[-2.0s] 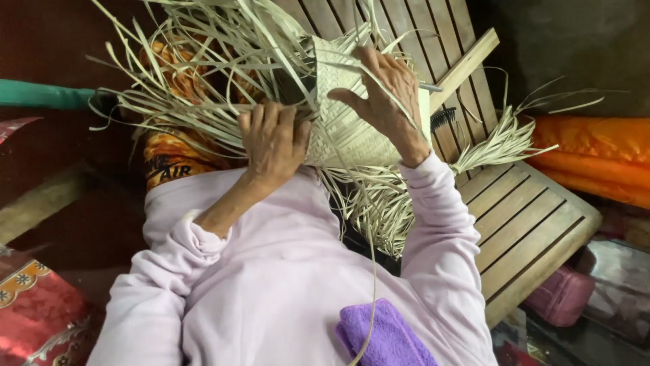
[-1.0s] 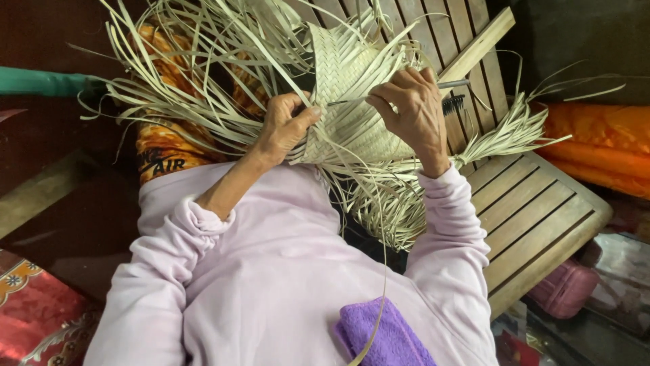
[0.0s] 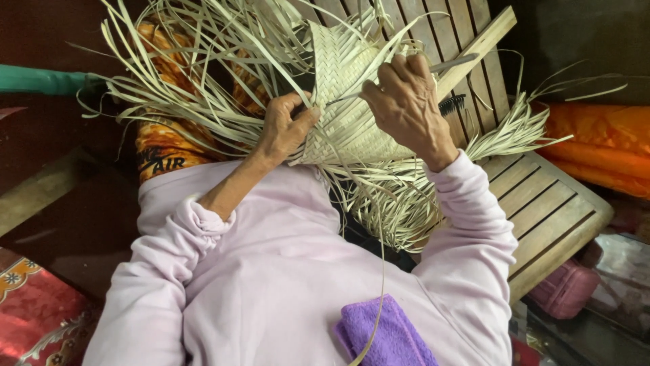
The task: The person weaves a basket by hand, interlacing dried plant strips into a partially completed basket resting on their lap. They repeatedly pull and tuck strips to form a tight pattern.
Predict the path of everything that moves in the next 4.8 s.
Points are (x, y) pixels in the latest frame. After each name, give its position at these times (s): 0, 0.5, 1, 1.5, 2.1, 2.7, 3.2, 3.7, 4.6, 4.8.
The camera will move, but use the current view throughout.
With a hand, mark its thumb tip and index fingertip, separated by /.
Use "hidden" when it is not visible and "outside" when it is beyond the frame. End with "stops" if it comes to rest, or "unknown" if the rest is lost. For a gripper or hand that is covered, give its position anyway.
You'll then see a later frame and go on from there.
thin metal weaving tool: (402, 79) (394, 69) (384, 76) (371, 89) (375, 91) (372, 89) stops
long dried plant strip: (382, 244) (382, 244) (386, 233) (384, 234) (351, 220) (350, 167) (202, 114) (349, 109) (338, 148) (315, 161)
left hand: (320, 108)/(318, 113) (318, 112)/(316, 113) (322, 117)/(313, 124) (318, 128)/(302, 119) (314, 130)/(318, 130) (321, 106)/(322, 108) (345, 142)/(336, 146) (332, 143)/(328, 147) (333, 109)/(319, 124) (311, 120)/(306, 139)
right hand: (362, 85)/(372, 90) (353, 83)/(369, 88) (345, 97)/(350, 94) (338, 104)/(345, 98) (338, 107)/(349, 102) (348, 98)/(347, 85) (338, 122)/(329, 116) (401, 72)/(390, 83) (331, 103)/(335, 102) (347, 90)/(352, 92)

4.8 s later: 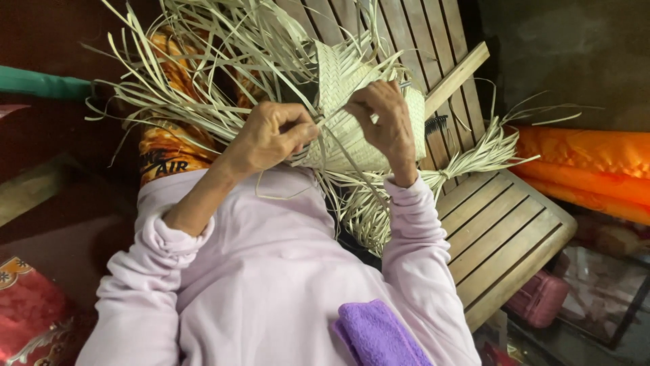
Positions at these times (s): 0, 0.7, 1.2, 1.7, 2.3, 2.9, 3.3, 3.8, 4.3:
thin metal weaving tool: (378, 94) (378, 94) (378, 94) (378, 94) (362, 114) (362, 119) stops
long dried plant strip: (323, 163) (317, 211) (303, 235) (297, 233) (292, 234) (288, 239) (289, 240) (292, 240) (297, 240)
left hand: (315, 128)/(310, 145) (318, 132)/(319, 140) (325, 140)/(325, 148) (317, 129)/(319, 129) (312, 131)/(313, 127) (310, 135)/(313, 131) (308, 134)/(311, 132) (312, 131)/(313, 129) (314, 131)/(314, 128)
right hand: (346, 104)/(351, 106) (328, 119)/(330, 123) (328, 133)/(328, 138) (340, 111)/(340, 109) (350, 116)/(357, 107) (345, 120)/(352, 116) stops

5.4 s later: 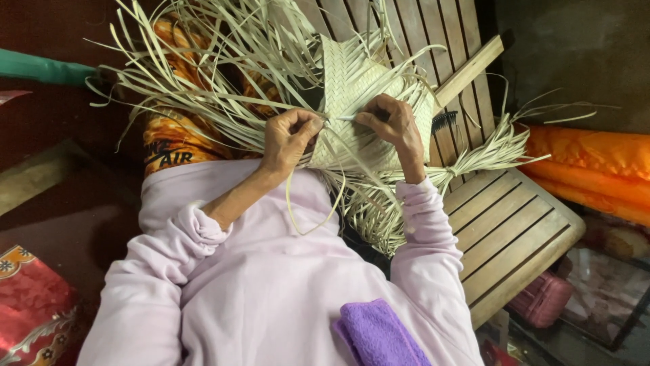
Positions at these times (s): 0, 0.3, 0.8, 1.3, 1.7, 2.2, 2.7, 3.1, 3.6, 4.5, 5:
thin metal weaving tool: (372, 118) (372, 118) (371, 120) (372, 120) (372, 120) (379, 95) (379, 95) (376, 107) (373, 114) (375, 117) (375, 120)
long dried plant strip: (302, 235) (295, 232) (295, 235) (298, 236) (300, 236) (293, 208) (286, 205) (301, 219) (299, 229) (293, 229) (289, 227)
left hand: (319, 116)/(320, 117) (325, 120)/(322, 119) (325, 125)/(322, 123) (322, 125)/(320, 124) (317, 123)/(317, 122) (329, 127)/(330, 126) (331, 127)/(333, 124) (319, 117)/(322, 117) (316, 119)/(317, 118) (324, 115)/(323, 112) (328, 115)/(325, 111)
right hand: (355, 115)/(363, 115) (354, 116)/(362, 116) (354, 117)/(362, 118) (355, 116)/(361, 117) (355, 118)/(362, 118) (330, 126)/(332, 127) (335, 124)/(335, 123) (360, 110)/(367, 104) (359, 114)/(362, 109) (358, 120)/(360, 117) (356, 123)/(358, 120)

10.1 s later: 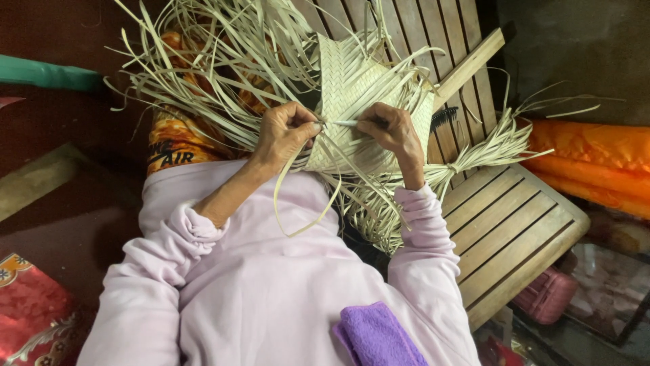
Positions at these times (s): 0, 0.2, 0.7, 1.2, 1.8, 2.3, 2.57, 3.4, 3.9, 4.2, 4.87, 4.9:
thin metal weaving tool: (371, 124) (370, 124) (371, 124) (372, 123) (373, 124) (373, 124) (373, 124) (379, 124) (379, 122) stops
left hand: (320, 124)/(318, 119) (320, 123)/(319, 117) (321, 125)/(321, 121) (321, 124)/(319, 118) (319, 124)/(320, 120) (322, 122)/(320, 117) (326, 121)/(327, 113) (331, 126)/(331, 120) (320, 124)/(316, 107) (327, 112)/(315, 109) (325, 133)/(314, 132) (326, 133)/(315, 132)

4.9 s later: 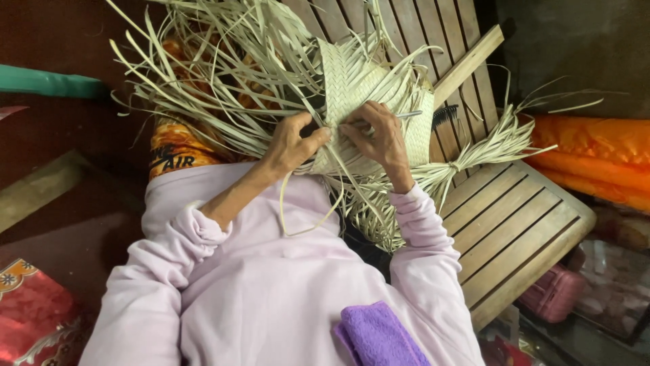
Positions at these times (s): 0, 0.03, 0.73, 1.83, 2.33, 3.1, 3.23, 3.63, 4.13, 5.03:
thin metal weaving tool: (380, 120) (380, 120) (384, 111) (396, 104) (429, 97) (498, 95) (510, 100) (528, 103) (517, 101) (398, 117)
long dried plant strip: (286, 235) (287, 235) (288, 236) (284, 224) (329, 191) (391, 92) (401, 84) (421, 84) (392, 70) (392, 70)
left hand: (325, 136)/(313, 134) (325, 136)/(315, 135) (333, 136)/(316, 143) (327, 132)/(321, 139) (317, 125)/(316, 134) (323, 154)/(317, 138) (324, 151)/(316, 140) (325, 145)/(314, 144) (319, 125)/(315, 118) (329, 130)/(320, 133)
right hand: (340, 127)/(349, 125) (340, 128)/(349, 125) (335, 130)/(356, 123) (337, 128)/(360, 119) (373, 104)/(397, 101) (450, 55)/(469, 74) (465, 49)/(482, 72) (492, 44)/(507, 75) (551, 60)/(548, 80) (368, 105)/(356, 96)

